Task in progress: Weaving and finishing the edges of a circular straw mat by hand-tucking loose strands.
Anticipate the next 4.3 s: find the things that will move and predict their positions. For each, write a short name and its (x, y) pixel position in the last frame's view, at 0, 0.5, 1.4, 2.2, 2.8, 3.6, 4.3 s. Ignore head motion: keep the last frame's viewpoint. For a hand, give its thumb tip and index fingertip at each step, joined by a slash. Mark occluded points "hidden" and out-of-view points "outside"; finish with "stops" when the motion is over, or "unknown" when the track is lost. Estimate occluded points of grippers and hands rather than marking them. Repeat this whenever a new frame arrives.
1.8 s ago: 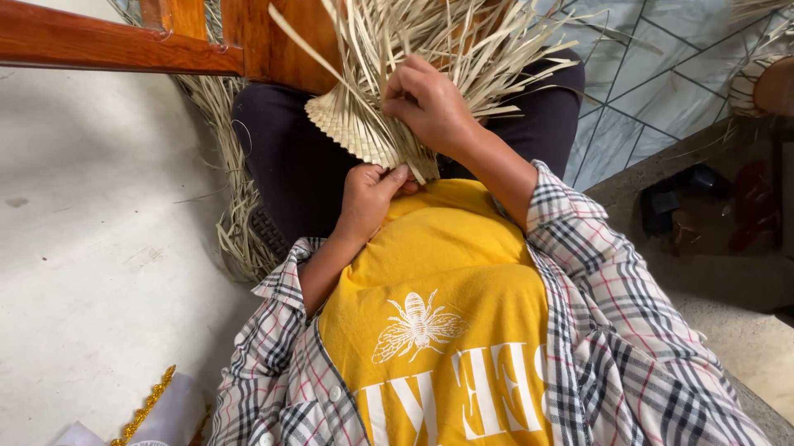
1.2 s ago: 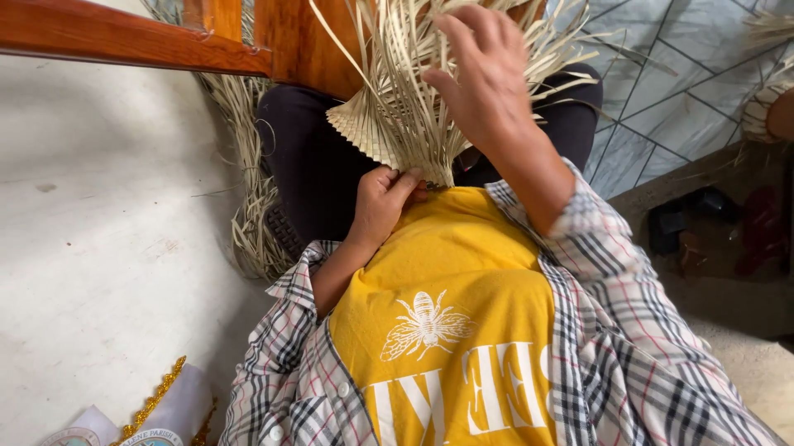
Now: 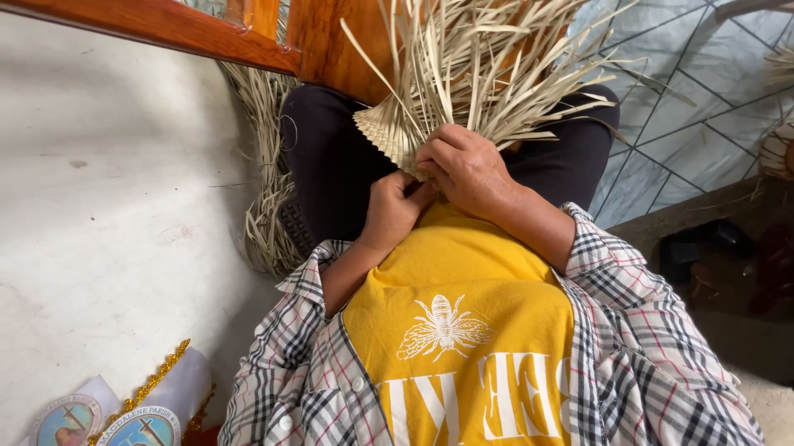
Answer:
round woven straw mat with loose strands: (416, 124) (418, 127) (419, 124) (420, 118) (421, 122) (449, 132) (455, 113)
left hand: (439, 178)/(420, 206) (439, 166)/(419, 189) (404, 160)/(407, 166) (420, 159)/(418, 163) (427, 165)/(422, 168) (386, 147)/(362, 129) (392, 119)/(372, 79)
right hand: (423, 152)/(419, 151) (462, 159)/(468, 151) (446, 174)/(448, 158) (437, 157)/(440, 167) (438, 162)/(441, 171) (517, 124)/(520, 119) (524, 103)/(550, 58)

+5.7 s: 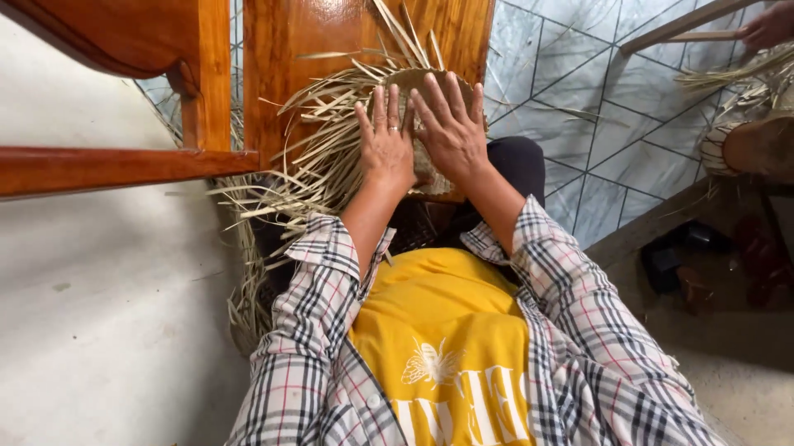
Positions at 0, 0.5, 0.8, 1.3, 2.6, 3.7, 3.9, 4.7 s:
round woven straw mat with loose strands: (419, 130) (414, 137) (427, 131) (425, 138) (426, 127) (445, 116) (398, 158) (457, 204)
left hand: (418, 165)/(407, 102) (429, 174)/(397, 110) (432, 172)/(393, 110) (426, 179)/(390, 114) (434, 211)/(386, 142) (227, 309)/(199, 301) (250, 314)/(228, 300) (329, 203)/(361, 211)
right hand: (421, 130)/(417, 93) (415, 139)/(424, 93) (409, 114)/(408, 77) (422, 188)/(446, 126) (448, 145)/(478, 95) (485, 119)/(508, 104) (444, 185)/(451, 158) (508, 158)/(508, 145)

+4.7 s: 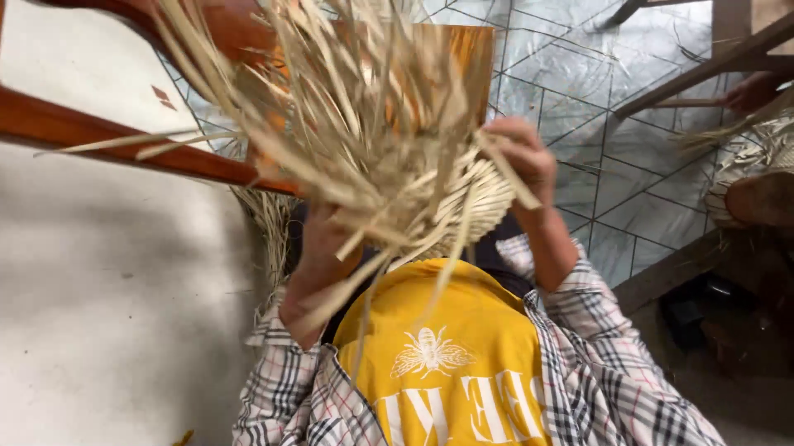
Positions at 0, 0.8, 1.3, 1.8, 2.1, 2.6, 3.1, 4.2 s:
round woven straw mat with loose strands: (428, 186) (408, 202) (303, 292) (412, 195) (432, 181) (432, 179) (434, 177) (430, 173)
left hand: (326, 187)/(348, 186) (356, 202)/(357, 199) (204, 313)/(195, 280) (375, 183)/(371, 147) (443, 214)/(416, 159) (443, 217)/(420, 161) (437, 216)/(416, 155) (423, 227)/(395, 161)
right hand: (480, 160)/(480, 149) (459, 185)/(452, 181) (399, 230)/(395, 240) (458, 176)/(460, 160) (475, 165)/(476, 143) (420, 190)/(430, 147) (435, 242)/(435, 178) (432, 172)/(438, 136)

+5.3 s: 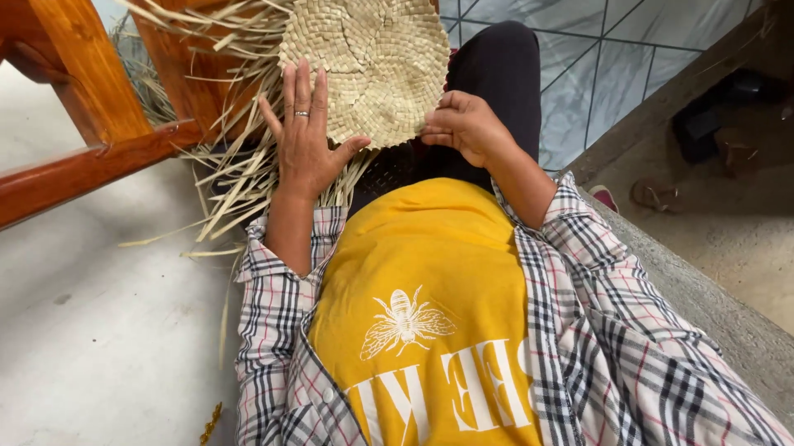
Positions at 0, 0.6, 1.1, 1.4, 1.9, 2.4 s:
round woven straw mat with loose strands: (366, 68) (362, 73) (362, 78) (360, 83) (355, 79) (353, 76)
left hand: (371, 140)/(321, 70) (374, 143)/(383, 99) (391, 151)/(391, 99) (406, 99)/(393, 47) (383, 72)/(384, 35) (381, 68)/(383, 30)
right hand: (432, 112)/(434, 110) (417, 128)/(414, 120) (401, 125)/(406, 134) (400, 136)/(402, 144) (398, 127)/(407, 133) (396, 124)/(398, 129)

